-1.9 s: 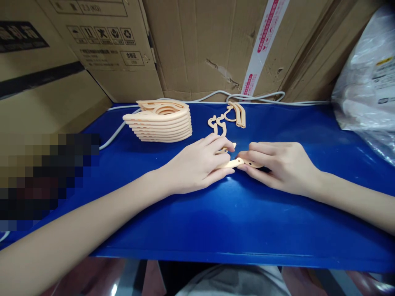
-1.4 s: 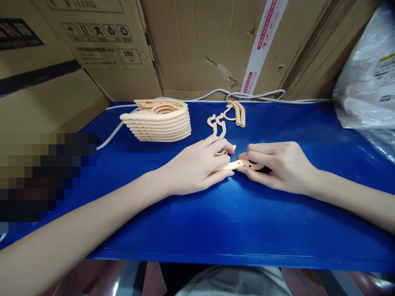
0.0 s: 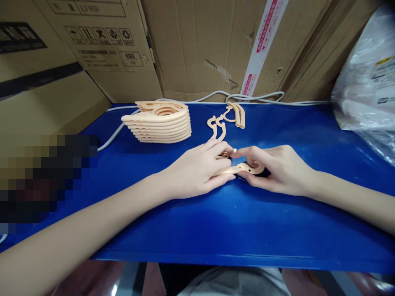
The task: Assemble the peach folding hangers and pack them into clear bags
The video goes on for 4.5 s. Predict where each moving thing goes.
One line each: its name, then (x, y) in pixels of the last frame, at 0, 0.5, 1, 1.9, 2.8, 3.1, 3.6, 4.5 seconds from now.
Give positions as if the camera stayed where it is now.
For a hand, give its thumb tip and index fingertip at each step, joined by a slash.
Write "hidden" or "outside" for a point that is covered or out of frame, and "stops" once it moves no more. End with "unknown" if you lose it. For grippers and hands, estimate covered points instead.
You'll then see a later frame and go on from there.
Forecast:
peach folding hanger: (233, 169) (233, 169) (233, 169) (232, 177) (222, 177) (220, 172) (219, 176) (211, 176)
left hand: (232, 175)/(226, 176) (231, 175)/(225, 177) (232, 175)/(225, 176) (236, 170)/(225, 173) (215, 158)/(222, 147) (214, 156)/(223, 146) (214, 153)/(220, 144) (220, 154)/(216, 146)
right hand: (243, 173)/(233, 159) (242, 173)/(233, 159) (241, 173)/(235, 161) (243, 180)/(237, 169) (237, 181)/(236, 164) (233, 172)/(236, 148) (234, 184)/(235, 161) (244, 186)/(229, 184)

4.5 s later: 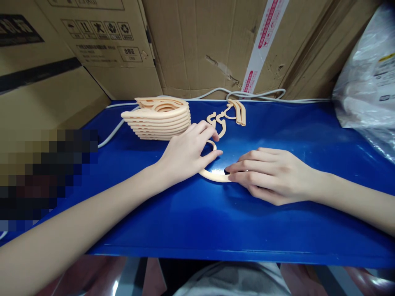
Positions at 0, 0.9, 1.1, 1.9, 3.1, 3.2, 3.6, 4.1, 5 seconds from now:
peach folding hanger: (211, 173) (213, 172) (212, 171) (219, 168) (232, 174) (232, 174) (232, 170) (235, 163) (161, 90)
left hand: (220, 151)/(216, 143) (219, 148)/(223, 147) (206, 145)/(221, 148) (206, 147)/(218, 148) (225, 194)/(239, 134) (225, 193)/(239, 139) (225, 190)/(236, 142) (225, 178)/(236, 138) (156, 94)/(162, 66)
right hand: (244, 183)/(230, 181) (245, 172)/(231, 173) (244, 167)/(232, 165) (244, 158)/(233, 157) (245, 165)/(240, 158) (245, 160)/(242, 157) (246, 150)/(245, 152) (258, 131)/(248, 145) (248, 140)/(251, 152)

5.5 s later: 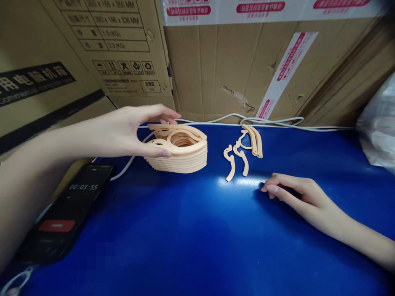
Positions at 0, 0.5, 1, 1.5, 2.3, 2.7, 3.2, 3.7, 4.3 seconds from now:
peach hanger hook: (244, 141) (244, 141) (244, 141) (244, 141) (244, 141) (246, 140) (247, 193) (248, 203) (248, 203)
long peach hanger arm: (254, 139) (254, 139) (254, 139) (254, 139) (254, 139) (253, 136) (257, 183) (262, 191) (268, 190)
long peach hanger arm: (259, 140) (259, 140) (259, 140) (259, 140) (259, 140) (258, 136) (263, 183) (268, 189) (273, 189)
short peach notched hanger extension: (231, 162) (231, 162) (231, 162) (231, 162) (232, 160) (231, 159) (214, 167) (215, 167) (232, 167)
short peach notched hanger extension: (243, 157) (243, 157) (243, 157) (243, 157) (243, 157) (243, 157) (232, 167) (234, 170) (244, 174)
left hand: (172, 151)/(178, 118) (174, 154)/(180, 122) (173, 154)/(178, 123) (169, 147)/(175, 119) (254, 220)/(248, 186) (265, 199)/(255, 174) (238, 194)/(236, 189) (231, 192)/(238, 189) (238, 195)/(246, 189)
right hand: (269, 189)/(266, 198) (268, 189)/(265, 197) (267, 189)/(266, 198) (268, 190)/(266, 199) (268, 171)/(262, 169) (255, 154)/(252, 142) (271, 222)/(258, 203) (276, 221)/(267, 211) (276, 210)/(268, 201)

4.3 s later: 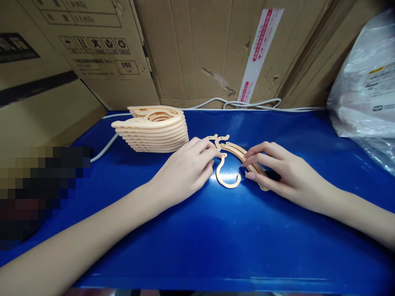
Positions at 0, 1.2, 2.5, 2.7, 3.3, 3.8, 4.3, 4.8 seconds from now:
peach hanger hook: (226, 173) (231, 170) (240, 165) (238, 167) (259, 151) (255, 150) (235, 139) (236, 139)
long peach hanger arm: (245, 161) (243, 161) (243, 161) (243, 161) (236, 179) (220, 183) (208, 186) (208, 180)
left hand: (215, 164)/(224, 159) (238, 198)/(235, 199) (224, 177)/(222, 191) (222, 171)/(216, 184) (234, 185)/(239, 173) (225, 191)/(222, 190) (211, 189)/(207, 182) (216, 179)/(210, 180)
right hand: (250, 175)/(244, 169) (254, 179)/(229, 171) (253, 172)/(253, 171) (253, 173)/(250, 173) (265, 166)/(261, 173) (260, 160)/(259, 168) (231, 151)/(233, 148) (233, 149)/(237, 141)

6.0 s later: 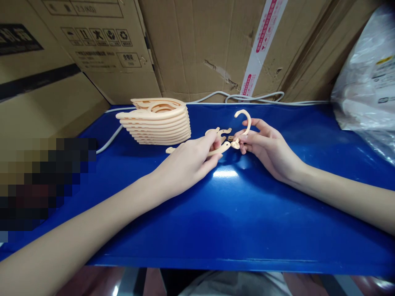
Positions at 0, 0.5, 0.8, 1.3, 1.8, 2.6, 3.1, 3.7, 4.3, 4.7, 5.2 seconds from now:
peach hanger hook: (244, 127) (240, 129) (241, 128) (240, 129) (238, 131) (237, 132) (237, 132) (235, 134) (224, 131) (216, 133) (215, 132)
long peach hanger arm: (206, 155) (208, 155) (208, 155) (206, 153) (203, 154) (203, 156) (203, 157) (201, 158) (202, 162) (204, 170) (202, 169)
left hand: (218, 156)/(220, 152) (223, 157)/(226, 158) (222, 156)/(227, 155) (221, 156)/(227, 157) (220, 158)/(221, 157) (218, 162)/(228, 152) (217, 161)/(225, 152) (217, 162)/(223, 153) (224, 159)/(218, 160) (224, 151)/(222, 159) (223, 151)/(225, 159)
right hand: (237, 137)/(243, 125) (235, 139)/(234, 123) (236, 139)/(233, 123) (236, 139)/(233, 125) (232, 143)/(232, 127) (232, 144)/(233, 118) (231, 144)/(231, 120) (228, 148)/(229, 124) (227, 150)/(229, 127) (237, 150)/(238, 152) (257, 145)/(246, 146)

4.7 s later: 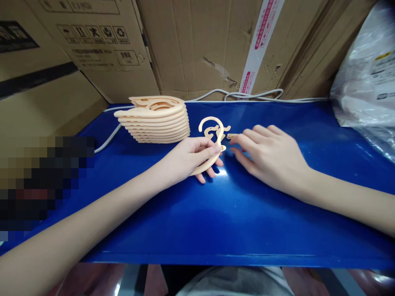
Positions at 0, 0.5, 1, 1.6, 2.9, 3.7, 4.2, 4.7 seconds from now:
long peach hanger arm: (203, 168) (202, 167) (201, 166) (197, 162) (194, 168) (194, 170) (194, 168) (196, 167)
long peach hanger arm: (243, 141) (245, 140) (243, 163) (242, 158) (247, 153) stops
left hand: (223, 149)/(221, 157) (222, 149)/(224, 157) (221, 148)/(222, 155) (219, 141)/(222, 151) (221, 147)/(232, 147) (221, 152)/(224, 154) (221, 151)/(221, 153) (222, 149)/(227, 152)
right hand: (236, 147)/(237, 149) (256, 142)/(245, 144) (226, 165)/(235, 161) (226, 163)/(234, 160) (229, 158)/(229, 154) (228, 158)/(230, 155) (227, 163)/(226, 159) (227, 158)/(235, 158)

